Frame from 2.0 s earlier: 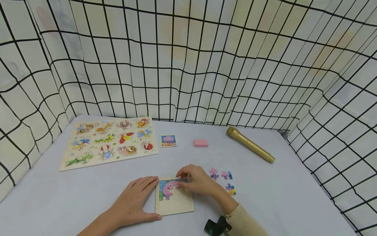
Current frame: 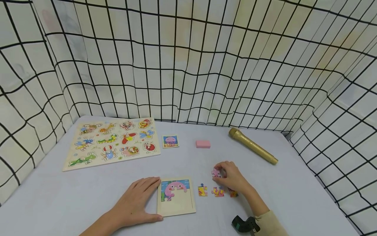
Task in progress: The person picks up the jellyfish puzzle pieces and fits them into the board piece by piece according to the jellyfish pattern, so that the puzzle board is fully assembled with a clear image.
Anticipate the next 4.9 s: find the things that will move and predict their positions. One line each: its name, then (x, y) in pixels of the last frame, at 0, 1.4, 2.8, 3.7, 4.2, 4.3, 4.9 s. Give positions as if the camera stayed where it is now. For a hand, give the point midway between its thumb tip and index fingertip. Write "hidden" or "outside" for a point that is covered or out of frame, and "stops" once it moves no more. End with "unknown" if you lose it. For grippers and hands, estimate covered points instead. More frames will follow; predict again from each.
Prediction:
pink and purple jellyfish center puzzle piece: (216, 174) (197, 180) (177, 192) stops
right hand: (206, 173) (189, 173) (168, 186) (169, 187) stops

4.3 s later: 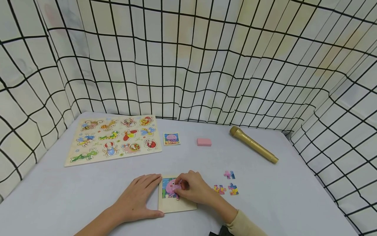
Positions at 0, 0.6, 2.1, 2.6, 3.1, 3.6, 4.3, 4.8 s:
right hand: (168, 187) (169, 186) (193, 176) (209, 169) (219, 169) (224, 174) (224, 175) (219, 171)

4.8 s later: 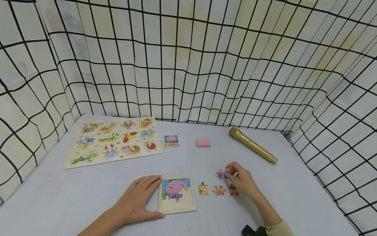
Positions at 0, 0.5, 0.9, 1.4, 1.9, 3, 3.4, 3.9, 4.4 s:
pink and blue edge puzzle piece: (223, 173) (215, 174) (207, 176) (197, 181) (189, 188) (186, 190) stops
right hand: (218, 171) (211, 173) (203, 174) (193, 179) (186, 184) (182, 186) (183, 186) (184, 185) (187, 186)

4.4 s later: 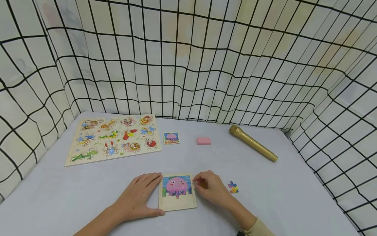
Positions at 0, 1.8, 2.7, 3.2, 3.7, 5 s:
yellow corner puzzle piece with blue tab: (203, 187) (203, 187) (203, 187) (203, 188) (200, 187) (177, 196)
right hand: (187, 184) (196, 184) (196, 184) (195, 182) (192, 181) (171, 191)

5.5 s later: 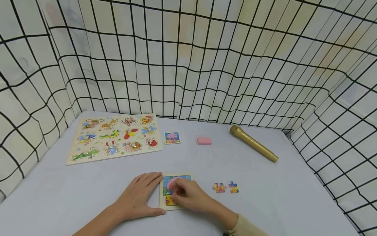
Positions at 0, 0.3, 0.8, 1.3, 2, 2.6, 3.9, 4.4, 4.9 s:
right hand: (163, 194) (160, 194) (161, 193) (161, 193) (160, 195) (161, 195) (192, 181) (206, 180) (210, 187)

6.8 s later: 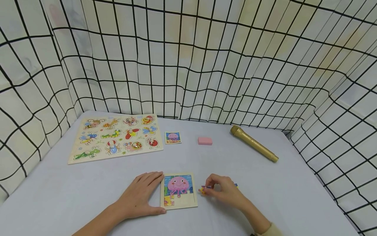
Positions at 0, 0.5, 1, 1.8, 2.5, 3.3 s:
yellow and pink edge puzzle piece: (204, 191) (193, 193) (183, 196) (177, 199) stops
right hand: (197, 188) (187, 191) (178, 194) (172, 196) stops

